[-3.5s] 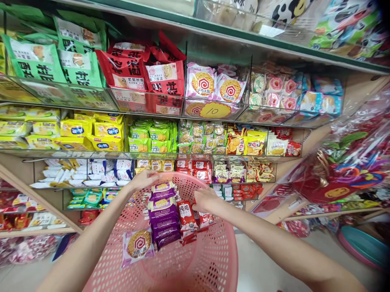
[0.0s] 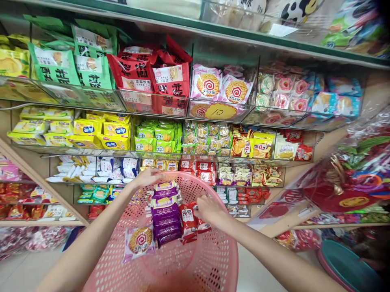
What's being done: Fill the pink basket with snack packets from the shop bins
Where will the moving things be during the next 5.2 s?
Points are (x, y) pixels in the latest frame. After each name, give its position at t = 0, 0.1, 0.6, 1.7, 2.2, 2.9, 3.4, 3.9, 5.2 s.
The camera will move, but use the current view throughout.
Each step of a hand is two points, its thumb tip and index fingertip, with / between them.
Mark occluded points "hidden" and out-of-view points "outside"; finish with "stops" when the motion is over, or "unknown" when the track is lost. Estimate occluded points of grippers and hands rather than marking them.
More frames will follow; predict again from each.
pink plastic basket: (171, 247) (171, 246) (171, 245) (179, 209) (173, 206) (173, 202) (173, 204) (171, 235) (170, 243)
pink spiral-logo cookie packet: (235, 92) (235, 92) (235, 92) (235, 92) (229, 90) (228, 88) (213, 79) (159, 189) (126, 249)
red and white snack packet: (202, 220) (202, 220) (202, 221) (194, 212) stops
right hand: (198, 211)/(198, 205) (196, 209)/(197, 204) (197, 209)/(196, 205) (233, 113)/(225, 111) (219, 75)/(217, 80) (223, 70)/(222, 73) (232, 56)/(230, 63) (169, 167)/(171, 174) (140, 228)/(138, 227)

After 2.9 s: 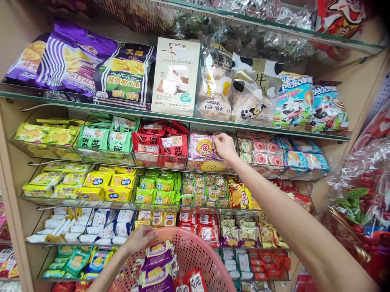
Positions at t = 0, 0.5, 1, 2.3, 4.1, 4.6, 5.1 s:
pink plastic basket: (171, 274) (171, 277) outside outside hidden hidden outside
pink spiral-logo cookie packet: (219, 148) (207, 144) (160, 252) outside hidden hidden outside
pink spiral-logo cookie packet: hidden hidden hidden hidden (202, 135) (206, 133) (163, 241)
left hand: (158, 232)/(153, 240) (156, 232)/(153, 238) (156, 233)/(154, 240) (161, 227)/(158, 231) unknown
right hand: (214, 138)/(214, 140) (218, 132)/(218, 136) (171, 225)/(172, 233) outside (209, 131)/(209, 134) (219, 132)/(218, 131) (176, 229)/(179, 234)

